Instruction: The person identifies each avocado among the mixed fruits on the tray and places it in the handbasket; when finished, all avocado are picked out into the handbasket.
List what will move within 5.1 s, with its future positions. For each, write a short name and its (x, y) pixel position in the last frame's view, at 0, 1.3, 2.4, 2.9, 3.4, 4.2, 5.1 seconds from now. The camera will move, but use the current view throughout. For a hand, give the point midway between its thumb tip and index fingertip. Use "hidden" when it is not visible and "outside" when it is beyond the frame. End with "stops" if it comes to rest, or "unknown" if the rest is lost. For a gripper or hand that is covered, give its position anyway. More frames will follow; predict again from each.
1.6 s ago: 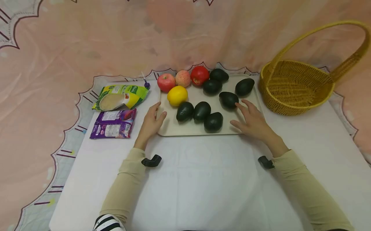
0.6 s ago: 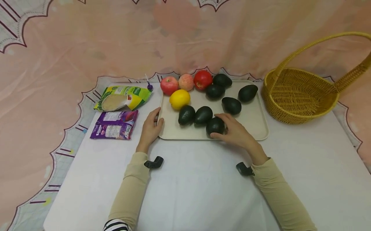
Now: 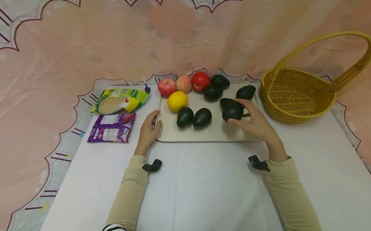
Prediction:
dark green avocado: (233, 112) (287, 99) (284, 99) (282, 101) (281, 101) (277, 99) (277, 99)
right hand: (228, 110) (285, 96) (278, 95) (274, 98) (276, 93) (268, 92) (230, 102)

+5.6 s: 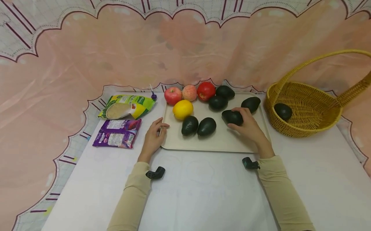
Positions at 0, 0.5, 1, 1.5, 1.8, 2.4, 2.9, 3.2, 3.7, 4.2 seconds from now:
dark green avocado: (232, 118) (240, 112) (253, 107) (266, 104) (276, 104) (294, 104) (300, 108) (304, 110) (304, 112) (300, 114)
right hand: (227, 118) (235, 111) (249, 105) (264, 102) (274, 101) (293, 101) (299, 105) (303, 106) (303, 108) (299, 109)

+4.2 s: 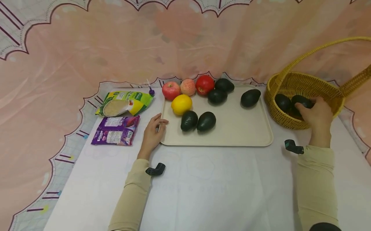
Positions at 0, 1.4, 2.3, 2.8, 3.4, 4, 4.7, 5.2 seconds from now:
dark green avocado: (206, 122) (206, 122) (206, 122) (206, 122) (208, 124) (217, 125) (237, 113) (249, 109)
right hand: (301, 101) (281, 92) (228, 109) (210, 117) (206, 125) (213, 126) (232, 114) (247, 107)

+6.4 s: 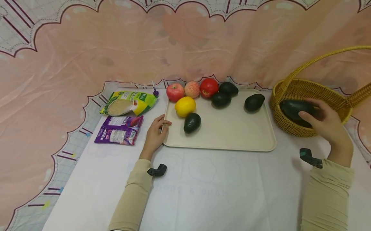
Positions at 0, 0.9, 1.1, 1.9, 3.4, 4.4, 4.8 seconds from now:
dark green avocado: (300, 111) (303, 117) (304, 118) (300, 118) stops
right hand: (298, 106) (297, 112) (295, 114) (292, 114) (290, 113) (262, 109) (240, 116)

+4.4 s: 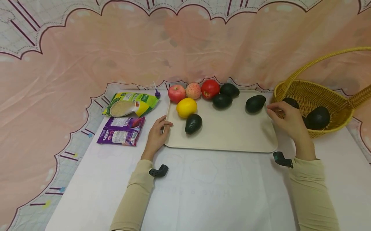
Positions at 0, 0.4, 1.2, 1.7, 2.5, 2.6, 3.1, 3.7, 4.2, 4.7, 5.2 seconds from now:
dark green avocado: (194, 124) (194, 124) (194, 124) (193, 125) (194, 129) (194, 128) (200, 128) (215, 127) (230, 121) (252, 113) (278, 108)
right hand: (263, 110) (241, 117) (202, 126) (190, 126) (191, 127) (191, 127) (196, 129) (210, 128) (225, 122) (248, 113) (275, 107)

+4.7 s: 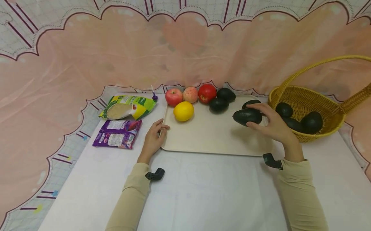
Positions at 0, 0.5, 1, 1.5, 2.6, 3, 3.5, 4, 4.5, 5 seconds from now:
dark green avocado: (248, 117) (273, 113) (289, 112) (299, 109) (303, 111) (303, 111) (301, 110) (300, 111) stops
right hand: (244, 117) (270, 111) (286, 110) (297, 107) (301, 108) stops

